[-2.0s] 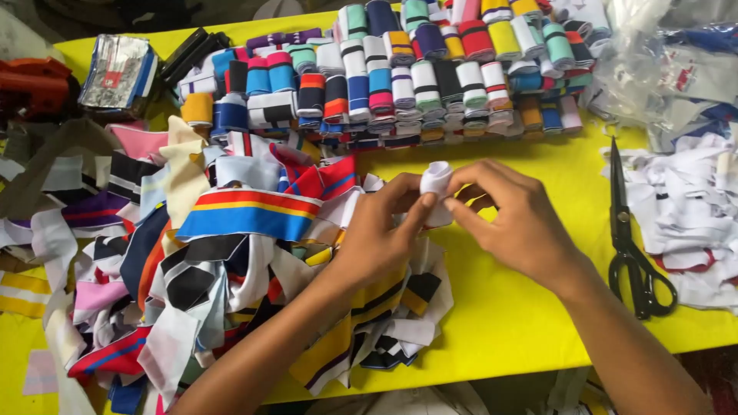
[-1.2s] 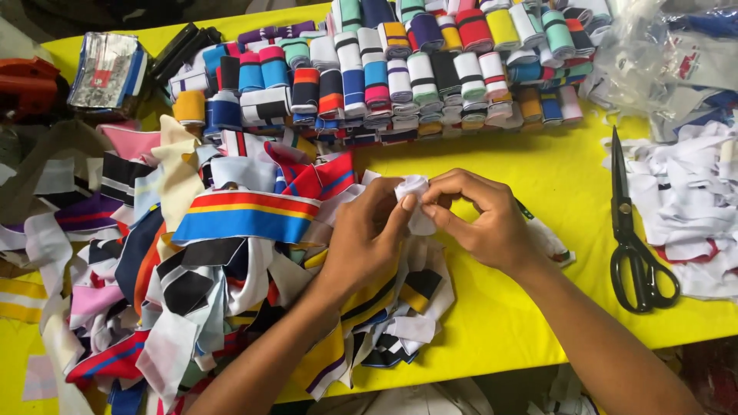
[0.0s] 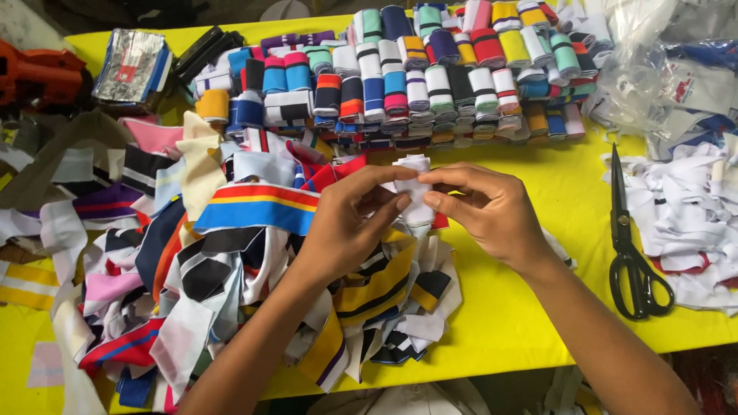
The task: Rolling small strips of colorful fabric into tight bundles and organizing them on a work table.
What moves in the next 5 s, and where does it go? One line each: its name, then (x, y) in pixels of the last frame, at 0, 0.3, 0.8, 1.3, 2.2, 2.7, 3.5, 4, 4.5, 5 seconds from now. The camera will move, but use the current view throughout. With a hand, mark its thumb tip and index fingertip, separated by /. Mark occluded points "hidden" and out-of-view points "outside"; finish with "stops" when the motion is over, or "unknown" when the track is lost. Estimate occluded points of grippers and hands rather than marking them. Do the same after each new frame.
white fabric roll: (413, 189) (413, 191) (390, 150) (278, 72) (271, 87) stops
red fabric strip with blue stripe and pale backing: (329, 174) (329, 174) (329, 174) (329, 174) (329, 174) (329, 174) (374, 204) (448, 214) (434, 242) (420, 210)
left hand: (408, 202)/(415, 172) (411, 213)/(413, 172) (401, 227)/(395, 172) (296, 147)/(250, 93) (254, 130)/(261, 115) (382, 241)/(390, 235) (364, 210)/(379, 191) (386, 217)/(394, 206) (436, 251)/(460, 237) (401, 215)/(393, 212)
right hand: (428, 200)/(422, 176) (427, 200)/(419, 180) (407, 162)/(399, 139) (282, 73)/(279, 60) (297, 102)/(306, 124) (389, 241)/(381, 228) (386, 220)/(384, 213) (511, 211)/(515, 203) (446, 223)/(434, 221) (427, 218)/(423, 227)

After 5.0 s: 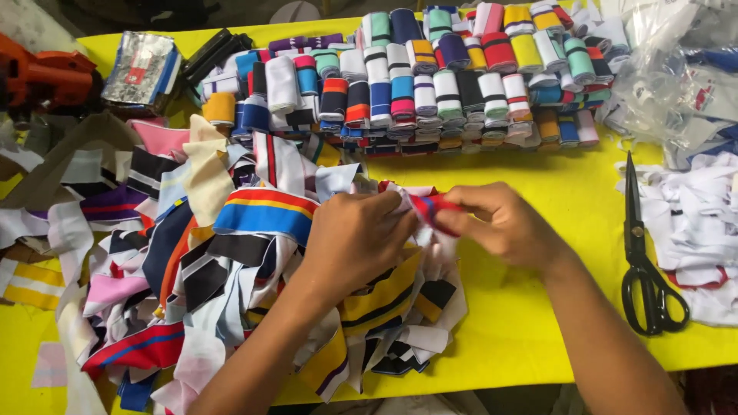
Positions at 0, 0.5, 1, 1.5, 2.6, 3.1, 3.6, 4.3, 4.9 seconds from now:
red fabric strip with blue stripe and pale backing: (431, 211) (453, 224) (471, 221) (440, 235) (446, 239) (431, 237) (435, 221) (430, 224) (431, 228)
left hand: (413, 216)/(404, 213) (445, 247)/(446, 245) (419, 229)/(417, 223) (426, 226)/(437, 205) (405, 212)/(419, 201) (421, 209)/(415, 199) (426, 218)/(420, 181) (424, 204)/(423, 202) (412, 205)/(418, 196)
right hand: (439, 220)/(434, 229) (477, 235)/(457, 242) (522, 231)/(534, 239) (433, 223)/(414, 223) (435, 203)/(421, 187) (449, 188)/(427, 178) (443, 198)/(452, 175) (431, 205)/(433, 172) (426, 202)/(421, 186)

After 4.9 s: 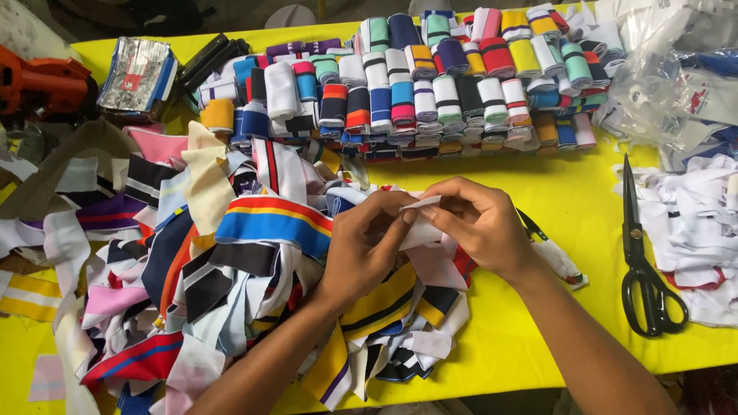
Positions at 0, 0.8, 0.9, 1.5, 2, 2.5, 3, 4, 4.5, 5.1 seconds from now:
right hand: (426, 209)/(421, 193) (434, 209)/(427, 203) (430, 212)/(425, 204) (427, 215)/(425, 207) (424, 215)/(425, 202) (429, 210)/(425, 199) (427, 216)/(425, 201) (430, 214)/(425, 212) (427, 209)/(423, 200) (430, 204)/(426, 193)

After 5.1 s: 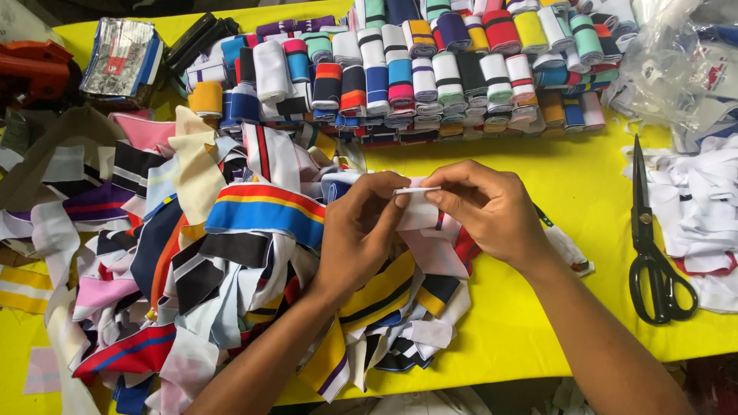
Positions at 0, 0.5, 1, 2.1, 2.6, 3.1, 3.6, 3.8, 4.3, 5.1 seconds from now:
red fabric strip with blue stripe and pale backing: (424, 219) (424, 222) (425, 224) (426, 216) (425, 213) (424, 214) (424, 220) (425, 222) (422, 208) (417, 205)
left hand: (405, 200)/(410, 183) (391, 203)/(408, 191) (396, 203)/(416, 196) (413, 204)/(417, 189) (408, 198)/(413, 188) (408, 200)/(413, 188) (382, 205)/(411, 198) (404, 202)/(415, 193) (409, 204)/(407, 191) (404, 203)/(403, 191)
right hand: (430, 190)/(425, 179) (441, 200)/(431, 191) (440, 201)/(428, 201) (426, 200)/(427, 184) (431, 196)/(428, 184) (433, 200)/(427, 188) (443, 202)/(431, 192) (435, 199)/(428, 190) (427, 201)/(425, 169) (427, 199)/(419, 188)

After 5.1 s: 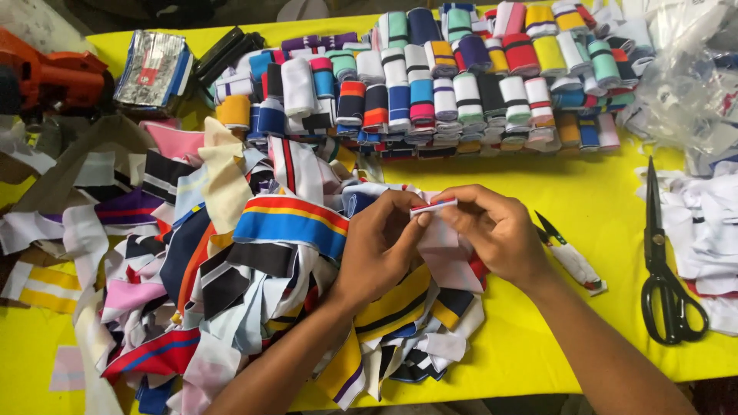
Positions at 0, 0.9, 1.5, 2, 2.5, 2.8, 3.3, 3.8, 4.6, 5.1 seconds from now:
left hand: (425, 217)/(425, 206) (414, 218)/(428, 198) (426, 222)/(428, 212) (426, 219)/(431, 207) (423, 216)/(431, 206) (418, 216)/(436, 209) (437, 217)/(440, 217) (434, 214)/(440, 204) stops
right hand: (447, 214)/(439, 202) (456, 214)/(445, 206) (447, 216)/(445, 202) (441, 224)/(440, 212) (448, 226)/(443, 210) (456, 215)/(445, 208) (460, 214)/(449, 214) (453, 216)/(442, 203) (448, 218)/(440, 212) (450, 217)/(446, 204)

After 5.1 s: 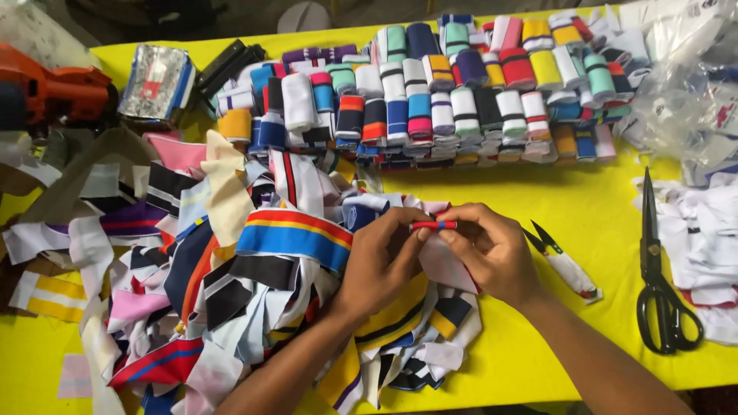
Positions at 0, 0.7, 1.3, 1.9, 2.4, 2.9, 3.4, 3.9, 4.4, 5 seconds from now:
left hand: (428, 227)/(435, 216) (408, 225)/(431, 221) (426, 235)/(432, 218) (427, 230)/(435, 216) (428, 232)/(436, 219) (427, 231)/(432, 214) (433, 238)/(427, 204) (422, 232)/(426, 214) stops
right hand: (445, 230)/(441, 218) (452, 238)/(440, 226) (445, 235)/(442, 214) (444, 233)/(439, 223) (446, 234)/(441, 224) (444, 237)/(441, 224) (447, 236)/(443, 220) (446, 225)/(423, 200) (443, 237)/(434, 222) (450, 233)/(440, 215)

